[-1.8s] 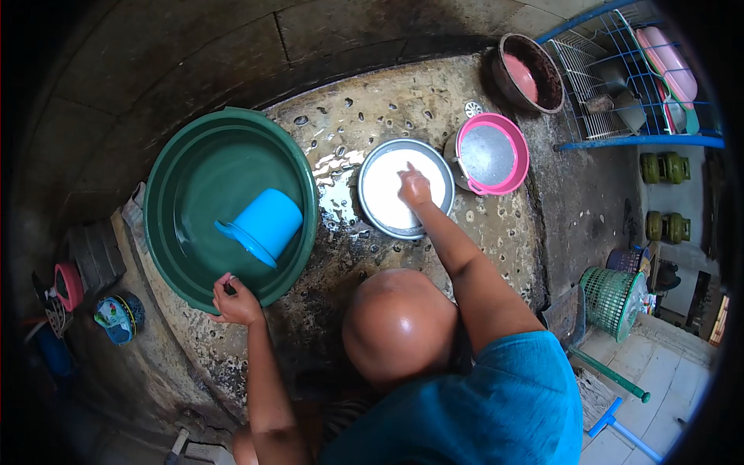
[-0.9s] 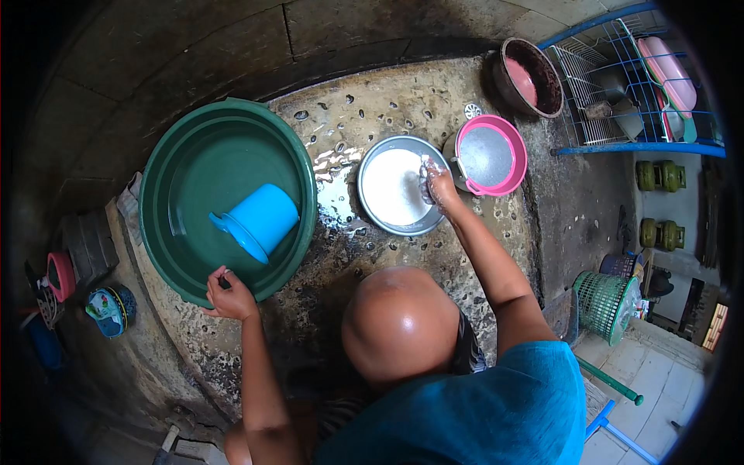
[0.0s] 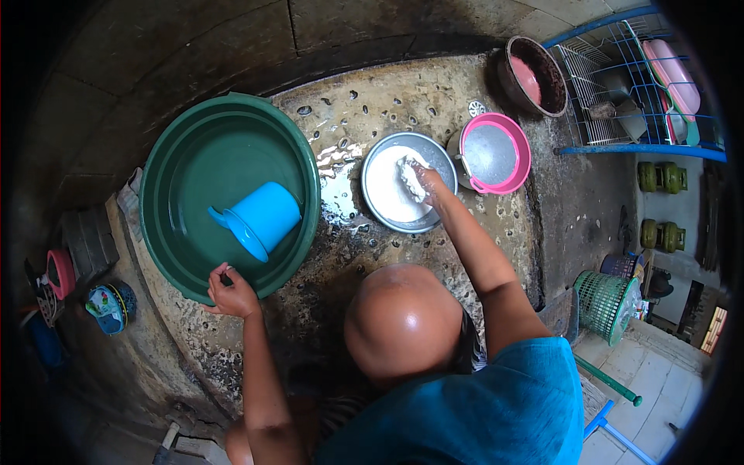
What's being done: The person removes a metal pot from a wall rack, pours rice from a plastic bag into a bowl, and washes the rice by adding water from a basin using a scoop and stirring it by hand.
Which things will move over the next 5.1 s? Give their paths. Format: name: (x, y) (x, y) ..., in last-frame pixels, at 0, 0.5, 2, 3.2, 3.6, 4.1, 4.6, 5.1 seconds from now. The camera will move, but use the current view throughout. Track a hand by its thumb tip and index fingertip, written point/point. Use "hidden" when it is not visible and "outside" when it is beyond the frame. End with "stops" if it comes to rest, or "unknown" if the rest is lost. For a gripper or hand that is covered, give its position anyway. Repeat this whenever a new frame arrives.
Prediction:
right hand: (412, 161)/(407, 166) (435, 153)/(428, 165) (426, 150)/(426, 164) (417, 160)/(416, 163) (430, 148)/(427, 166) (434, 147)/(430, 162) (382, 194)/(386, 164) (382, 192)/(378, 169)

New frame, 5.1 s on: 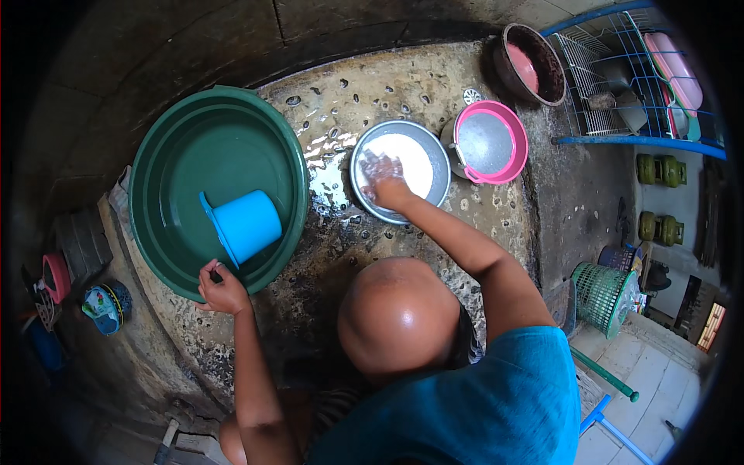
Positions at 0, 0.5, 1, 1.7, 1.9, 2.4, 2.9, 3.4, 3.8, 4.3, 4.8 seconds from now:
right hand: (373, 182)/(368, 159) (388, 177)/(394, 154) (384, 180)/(374, 158) (415, 139)/(416, 150) (419, 142)/(425, 150) (387, 186)/(385, 158) (409, 147)/(406, 154) (428, 142)/(423, 150) (408, 163)/(415, 157) (401, 155)/(406, 149) (414, 140)/(415, 152)

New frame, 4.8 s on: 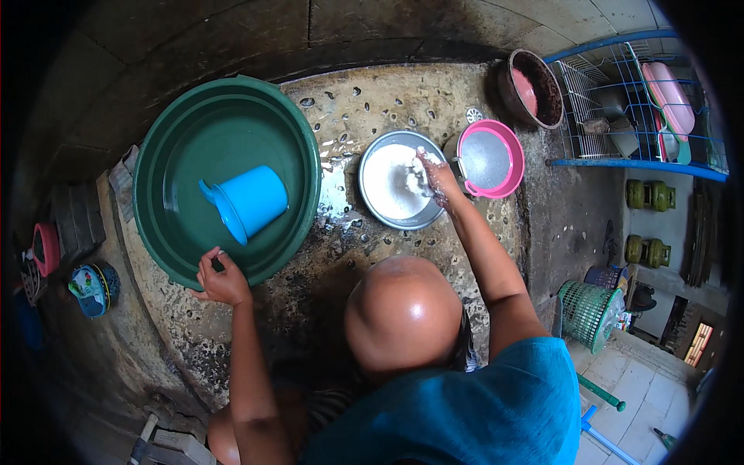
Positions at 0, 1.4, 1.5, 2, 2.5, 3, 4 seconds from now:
right hand: (420, 151)/(419, 163) (400, 157)/(398, 164) (405, 156)/(404, 167) (429, 149)/(424, 165) (430, 154)/(428, 171) (390, 184)/(391, 163) (435, 158)/(430, 164)

